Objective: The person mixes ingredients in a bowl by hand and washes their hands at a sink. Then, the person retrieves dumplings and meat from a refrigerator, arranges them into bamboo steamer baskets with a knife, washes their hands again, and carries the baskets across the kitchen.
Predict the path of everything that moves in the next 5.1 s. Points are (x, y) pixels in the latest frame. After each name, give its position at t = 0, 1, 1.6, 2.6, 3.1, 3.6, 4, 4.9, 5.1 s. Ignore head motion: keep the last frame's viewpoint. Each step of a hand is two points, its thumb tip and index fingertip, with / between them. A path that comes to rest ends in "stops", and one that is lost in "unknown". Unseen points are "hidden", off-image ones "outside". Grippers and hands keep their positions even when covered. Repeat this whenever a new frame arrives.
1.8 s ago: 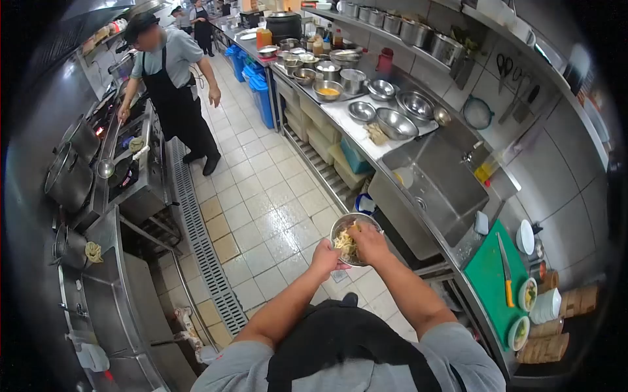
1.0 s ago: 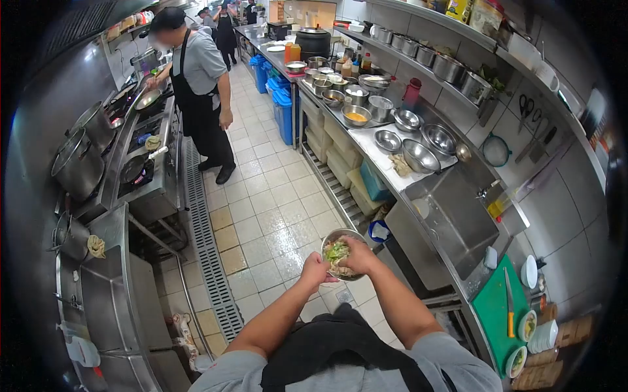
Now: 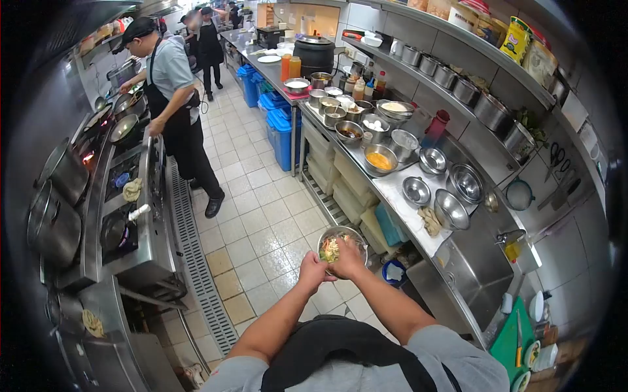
steel mixing bowl of shredded ingredients: (341, 251) (336, 202) (321, 184) (326, 180) (324, 190) (304, 211) (304, 226) (359, 237) (354, 242)
left hand: (327, 263)/(319, 260) (327, 214)/(321, 211) (313, 197)/(308, 194) (315, 193)/(309, 191) (313, 204)/(307, 202) (291, 223)/(285, 219) (291, 237)/(285, 232) (347, 252)/(339, 249) (342, 259)/(335, 255)
right hand: (329, 263)/(338, 237) (332, 220)/(334, 206) (322, 192)/(331, 178) (319, 194)/(335, 179) (325, 193)/(326, 175) (308, 215)/(308, 197) (308, 231)/(308, 215) (357, 242)/(353, 225) (353, 248)/(351, 226)

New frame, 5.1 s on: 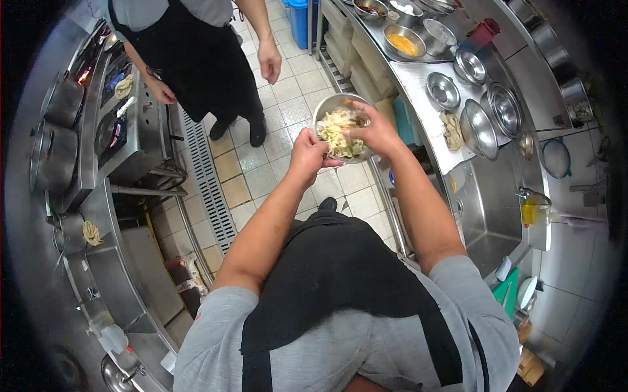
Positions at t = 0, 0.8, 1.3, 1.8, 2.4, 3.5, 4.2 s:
steel mixing bowl of shredded ingredients: (344, 126) (300, 169) (295, 140) (287, 120) (199, 94) hidden hidden
left hand: (328, 145)/(319, 139) (282, 189)/(273, 185) (278, 167)/(272, 160) (260, 145)/(257, 138) (215, 134)/(239, 136) (523, 205)/(514, 198) (523, 203)/(521, 208)
right hand: (344, 134)/(348, 107) (296, 164)/(295, 141) (301, 134)/(288, 114) (258, 124)/(267, 105) (499, 195)/(499, 193) (519, 197)/(518, 196) (518, 202)/(516, 200)

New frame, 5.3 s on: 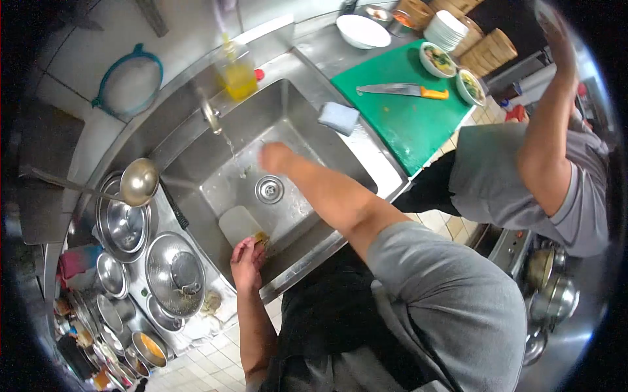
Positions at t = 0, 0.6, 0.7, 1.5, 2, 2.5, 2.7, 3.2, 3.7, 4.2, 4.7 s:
larger bamboo steamer basket: outside outside outside outside outside outside outside outside outside outside (437, 132)
smaller bamboo steamer basket: (501, 46) (501, 46) (501, 46) (501, 46) (501, 46) (501, 46) (501, 46) (501, 46) (501, 46) (504, 42) (509, 67)
left hand: (250, 242)/(250, 239) (311, 234)/(302, 226) (328, 232)/(316, 223) (333, 223)/(309, 222) (410, 242)/(404, 236) (485, 183)/(473, 178) (499, 142)/(490, 134) (528, 55)/(524, 44) outside (506, 9)/(507, 1) (454, 146)/(456, 142)
right hand: (259, 155)/(262, 157) (410, 247)/(412, 250) (419, 269)/(423, 271) (487, 241)/(487, 240) (485, 256)/(484, 254) (505, 212)/(504, 215) (504, 212)/(502, 214) (500, 185)/(497, 183) (529, 95)/(528, 83) (512, 57)/(516, 49) (522, 87)/(523, 80)

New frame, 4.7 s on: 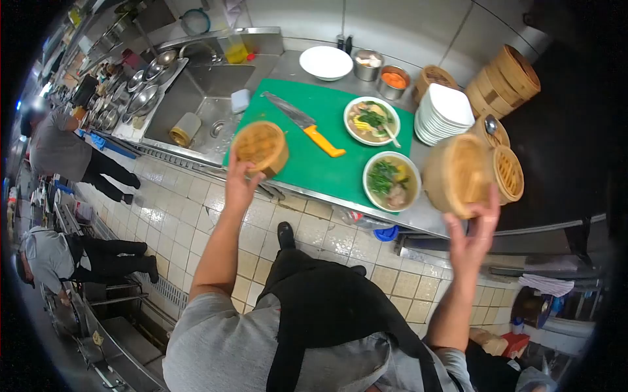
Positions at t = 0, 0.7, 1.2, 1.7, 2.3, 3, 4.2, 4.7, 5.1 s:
larger bamboo steamer basket: (260, 149) (254, 135) stops
smaller bamboo steamer basket: (459, 174) (306, 157) stops
small round white dish: hidden hidden hidden (319, 13) (256, 133) stops
left hand: (261, 174)/(254, 164) (280, 174)/(287, 152) (282, 172)/(286, 151) (260, 149)/(245, 117) (270, 162)/(262, 140) (270, 160)/(262, 143) (259, 150)/(256, 139) (261, 149)/(259, 134) (260, 149)/(259, 130)
right hand: (447, 214)/(466, 208) (349, 47)/(358, 28) unknown

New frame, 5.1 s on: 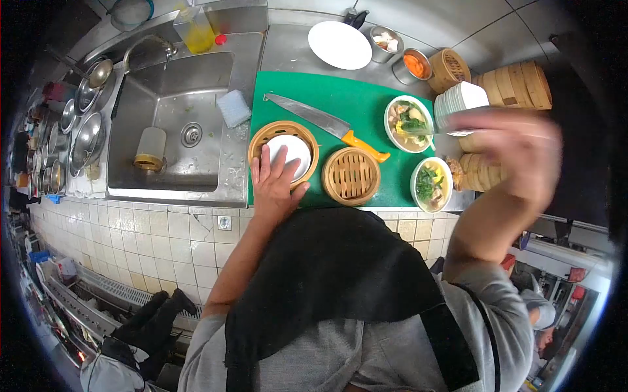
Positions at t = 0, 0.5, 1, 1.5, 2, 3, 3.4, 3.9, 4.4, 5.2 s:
perforated metal steamer disc: (432, 127) (351, 178) stops
left hand: (305, 185)/(298, 161) (303, 190)/(296, 166) (304, 190)/(297, 167) (304, 190)/(297, 167) (305, 189)/(296, 167) (301, 189)/(295, 163) (344, 210)/(342, 185) (345, 214)/(339, 191) (345, 213)/(341, 190) (335, 211)/(339, 183)
right hand: (482, 138)/(464, 127) (359, 191)/(363, 173) unknown

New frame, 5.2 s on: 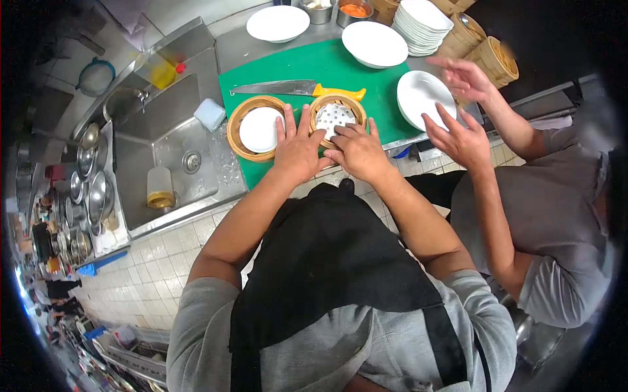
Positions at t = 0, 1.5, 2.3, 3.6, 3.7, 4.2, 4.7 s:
refrigerator door: hidden (546, 128) (558, 139) (579, 155) stops
left hand: (330, 159)/(323, 130) (465, 150)/(473, 132) (511, 165)/(515, 150) (539, 101)/(524, 87) (531, 109)/(517, 96) (518, 132)/(508, 121) (492, 152)/(480, 148)
right hand: (330, 153)/(335, 140) (581, 111)/(584, 116) (579, 109)/(580, 106) (562, 204)/(558, 198) (544, 206)/(539, 203) (534, 127)/(530, 124) (517, 70)/(511, 71)

